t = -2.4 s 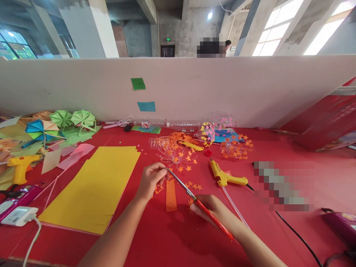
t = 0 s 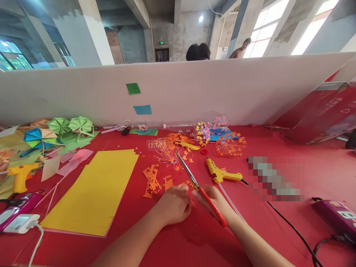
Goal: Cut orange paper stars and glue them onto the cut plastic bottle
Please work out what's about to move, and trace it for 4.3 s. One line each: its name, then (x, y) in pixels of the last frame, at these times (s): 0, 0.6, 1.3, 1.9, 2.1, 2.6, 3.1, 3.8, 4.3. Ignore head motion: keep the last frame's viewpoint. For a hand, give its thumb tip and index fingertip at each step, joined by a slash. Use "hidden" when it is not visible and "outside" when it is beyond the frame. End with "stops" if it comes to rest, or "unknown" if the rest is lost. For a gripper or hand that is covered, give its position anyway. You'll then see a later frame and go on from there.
red-handled scissors: (200, 189) (202, 184) (200, 189) (202, 187) (203, 189) (200, 193) (191, 198) (193, 201) (193, 204)
orange paper strip: (169, 184) (170, 196) (171, 195) (185, 210) (186, 207) (164, 182) (158, 177) (161, 175) (160, 180)
left hand: (188, 204)/(186, 207) (168, 185)/(168, 185) (174, 182)/(171, 183) (194, 200)/(191, 194) (191, 193)/(191, 193) (169, 171)/(171, 176) (163, 171)/(165, 176) (167, 173)/(168, 180) (169, 174)/(169, 179)
right hand: (188, 191)/(204, 202) (191, 185)/(202, 195) (188, 192)/(202, 198) (194, 193)/(198, 195) (192, 192)/(201, 197) (187, 200)/(196, 200) (183, 203)/(194, 208) (182, 205)/(195, 214) (185, 208)/(196, 219)

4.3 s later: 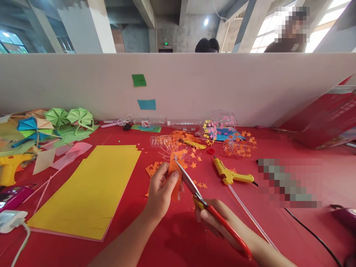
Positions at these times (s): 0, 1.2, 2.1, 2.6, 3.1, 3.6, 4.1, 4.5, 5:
red-handled scissors: (206, 206) (206, 204) (207, 206) (207, 206) (208, 203) (207, 200) (208, 200) (215, 202) (208, 204)
orange paper strip: (175, 175) (176, 175) (189, 185) (188, 183) (170, 174) (169, 173) (168, 173) (171, 172) (158, 167)
left hand: (179, 170)/(179, 176) (177, 169)/(175, 178) (178, 172)/(176, 185) (178, 172)/(176, 184) (171, 164)/(169, 171) (171, 162)/(170, 165) (166, 158)/(168, 162) (196, 186)/(193, 191) (171, 165)/(174, 183)
right hand: (198, 211)/(209, 224) (194, 211)/(207, 221) (199, 209)/(205, 227) (196, 210)/(209, 225) (193, 210)/(211, 221) (196, 205)/(210, 220) (197, 205)/(213, 221) (209, 207)/(209, 224) (199, 209)/(213, 224)

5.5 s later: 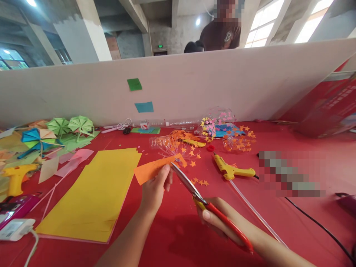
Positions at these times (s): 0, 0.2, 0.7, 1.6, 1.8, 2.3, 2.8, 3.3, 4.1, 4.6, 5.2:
orange paper strip: (154, 169) (154, 169) (153, 167) (152, 168) (153, 167) (155, 171) (163, 176) (157, 177) (153, 172) (159, 172) (165, 175)
left hand: (166, 164)/(168, 180) (166, 165)/(168, 181) (166, 165)/(166, 179) (165, 165)/(166, 178) (164, 165)/(167, 177) (165, 165)/(168, 176) (175, 168)/(177, 185) (169, 170)/(170, 187) (166, 171)/(163, 188) (170, 168)/(173, 186) (176, 168)/(178, 184)
right hand: (199, 213)/(213, 226) (199, 212)/(210, 226) (194, 210)/(211, 223) (193, 215)/(209, 222) (193, 215)/(212, 221) (197, 206)/(210, 222) (200, 209)/(211, 225) (200, 210)/(212, 225) (196, 206)/(209, 223) (199, 206)/(209, 224) (196, 206)/(200, 224)

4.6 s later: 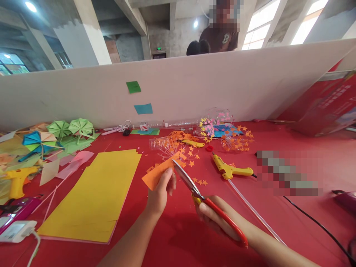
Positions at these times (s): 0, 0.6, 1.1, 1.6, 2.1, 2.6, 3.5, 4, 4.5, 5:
red-handled scissors: (204, 199) (199, 199) (199, 185) (200, 193) (201, 195) (201, 194) (202, 195) (200, 187) (203, 192) (205, 192)
orange paper strip: (159, 173) (164, 175) (165, 163) (166, 171) (167, 172) (167, 171) (165, 171) (156, 160) (156, 156) (156, 154)
left hand: (169, 168)/(172, 186) (174, 168)/(177, 183) (174, 158)/(177, 170) (177, 165)/(179, 177) (177, 165)/(182, 178) (176, 165)/(181, 180) (176, 164)/(181, 179) (166, 158)/(171, 165) (167, 158)/(170, 165) (167, 161)/(167, 163)
right hand: (198, 204)/(207, 222) (195, 205)/(199, 222) (190, 190)/(195, 207) (194, 194)/(201, 216) (194, 196)/(204, 216) (194, 196)/(202, 216) (192, 197)/(204, 216) (187, 192)/(203, 205) (192, 195)/(206, 209) (195, 200)/(209, 211)

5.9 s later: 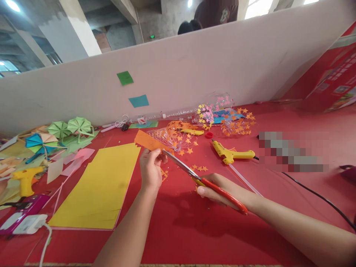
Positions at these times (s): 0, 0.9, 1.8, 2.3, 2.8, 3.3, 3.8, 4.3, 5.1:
orange paper strip: (150, 142) (153, 141) (154, 140) (154, 140) (154, 140) (154, 140) (153, 140) (153, 143) (155, 151)
left hand: (160, 149)/(159, 151) (163, 152)/(163, 151) (163, 152)/(163, 151) (164, 153)/(164, 152) (164, 153)/(163, 153) (163, 153)/(162, 153) (164, 152)/(162, 153) (164, 151)/(165, 153) (170, 152)/(170, 159)
right hand: (193, 192)/(212, 196) (195, 188)/(209, 198) (191, 186)/(207, 197) (191, 186)/(208, 198) (192, 186)/(209, 197) (191, 189)/(210, 196) (191, 189)/(209, 195) (193, 185)/(207, 197) (193, 183)/(204, 199)

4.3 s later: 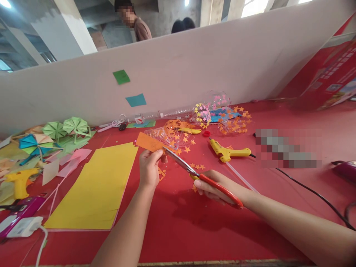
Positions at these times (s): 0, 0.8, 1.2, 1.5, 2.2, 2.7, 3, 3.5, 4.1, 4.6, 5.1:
orange paper strip: (150, 142) (152, 151) (152, 152) (151, 152) (156, 135) (160, 136) (160, 136) (160, 135) (161, 135) (161, 132) (169, 135)
left hand: (162, 150)/(162, 152) (167, 151)/(168, 158) (167, 150)/(169, 158) (166, 151)/(168, 157) (160, 147)/(161, 151) (161, 148)/(163, 153) (161, 148)/(163, 153) (162, 148)/(164, 153) (161, 148)/(164, 153) (164, 148)/(166, 152) (161, 148)/(163, 152)

